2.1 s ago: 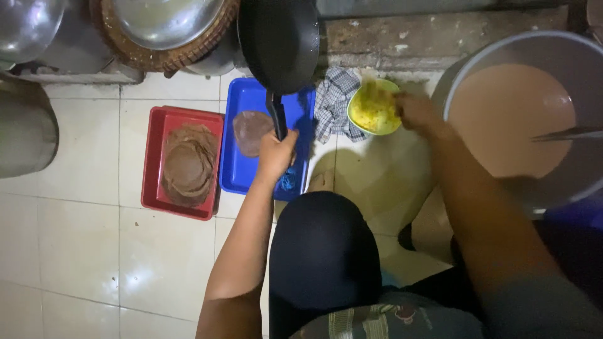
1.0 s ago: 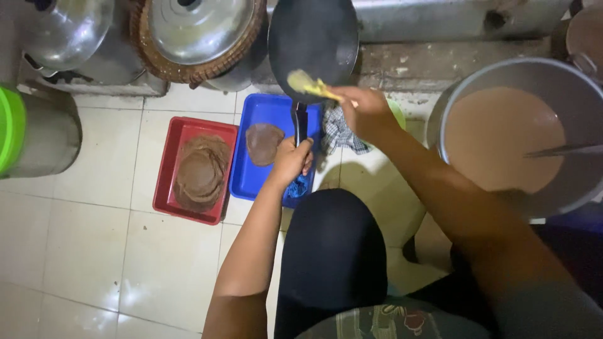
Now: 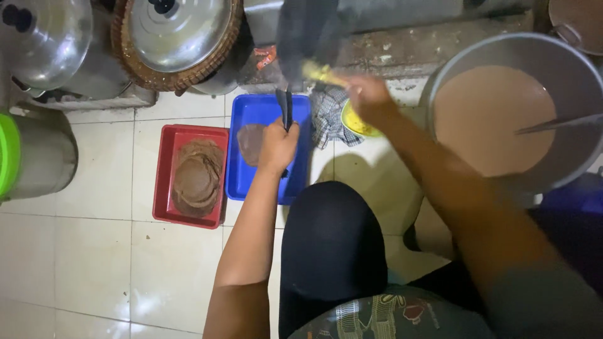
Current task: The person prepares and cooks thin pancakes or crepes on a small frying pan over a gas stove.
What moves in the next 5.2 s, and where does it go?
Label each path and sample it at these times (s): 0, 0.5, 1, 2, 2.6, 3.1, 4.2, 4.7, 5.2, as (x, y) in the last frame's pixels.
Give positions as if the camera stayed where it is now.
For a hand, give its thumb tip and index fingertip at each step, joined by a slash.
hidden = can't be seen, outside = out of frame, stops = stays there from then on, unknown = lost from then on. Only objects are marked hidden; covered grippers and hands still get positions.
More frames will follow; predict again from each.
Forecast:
small black frying pan: (307, 38) (341, 50) outside (390, 31) (387, 36) (394, 41) (396, 44) (404, 54) (425, 62)
pastry brush with red-tipped handle: (328, 76) (393, 120) (399, 123) stops
long-handled metal ladle: (561, 123) (561, 123) (556, 123) (532, 114) (505, 101) (479, 110) (471, 118) (548, 120) (599, 116)
left hand: (296, 121)/(293, 127) (300, 121)/(294, 123) (316, 97)/(313, 107) (380, 122)/(377, 131) (379, 125)/(376, 134) (382, 127)/(378, 136) (384, 128)/(383, 136) (380, 132)/(374, 142) (391, 141)/(382, 146)
right hand: (350, 83)/(342, 79) (398, 86)/(398, 76) (583, 127)/(594, 108) (523, 142)/(522, 130) (488, 141)/(489, 137) (484, 146)/(481, 139) (480, 149)/(480, 147) (574, 121)/(564, 123) outside

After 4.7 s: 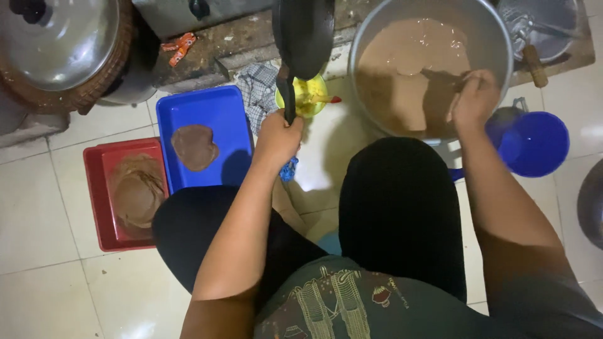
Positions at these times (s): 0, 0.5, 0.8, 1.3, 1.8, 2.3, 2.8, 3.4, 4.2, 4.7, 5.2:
small black frying pan: (303, 36) (326, 41) (327, 41) (331, 51) (328, 48) (305, 41) (292, 34) (292, 35) (291, 35) (290, 34) (342, 42)
long-handled metal ladle: (450, 78) (481, 66) (491, 67) (521, 63) (518, 67) (448, 78) (460, 94) (490, 78) (499, 82) (501, 80) (510, 24)
left hand: (300, 117)/(298, 128) (313, 125)/(308, 130) (316, 123)/(308, 127) (327, 122)/(326, 129) (329, 123)/(328, 129) (307, 120)/(299, 119) (300, 111)/(294, 110) (300, 110)/(294, 110) (300, 109)/(296, 111) (299, 109)/(292, 110) (336, 115)/(335, 116)
right hand: (475, 75)/(467, 78) (540, 69)/(522, 79) (557, 71)/(542, 78) outside/(582, 71) (596, 59)/(579, 72) (465, 102)/(462, 101) (516, 92)/(503, 97) (558, 77)/(540, 87) (570, 81)/(556, 86) (572, 79)/(557, 85) (602, 10)/(585, 18)

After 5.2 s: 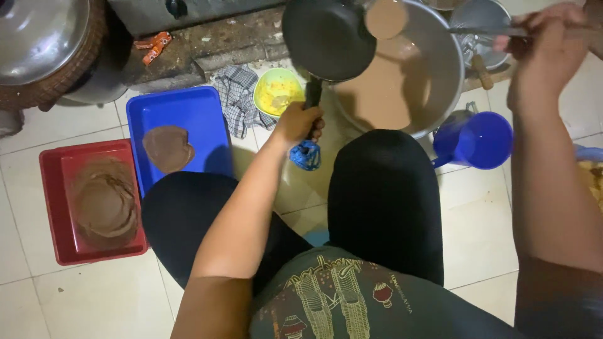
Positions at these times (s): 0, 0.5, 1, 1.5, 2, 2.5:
small black frying pan: (329, 40) (331, 32) (329, 39) (326, 23) (293, 67) (304, 71)
long-handled metal ladle: (476, 31) (398, 13) (405, 9) outside (465, 76) (472, 89)
left hand: (321, 109)/(320, 110) (325, 103)/(324, 112) (317, 106)/(307, 116) (325, 119)/(317, 123) (291, 138)/(284, 147) (297, 143)/(288, 156)
right hand: (548, 23)/(535, 29) outside/(445, 6) (467, 18)/(454, 25) (586, 29)/(563, 23) (529, 95)/(518, 95) (528, 101)/(517, 101)

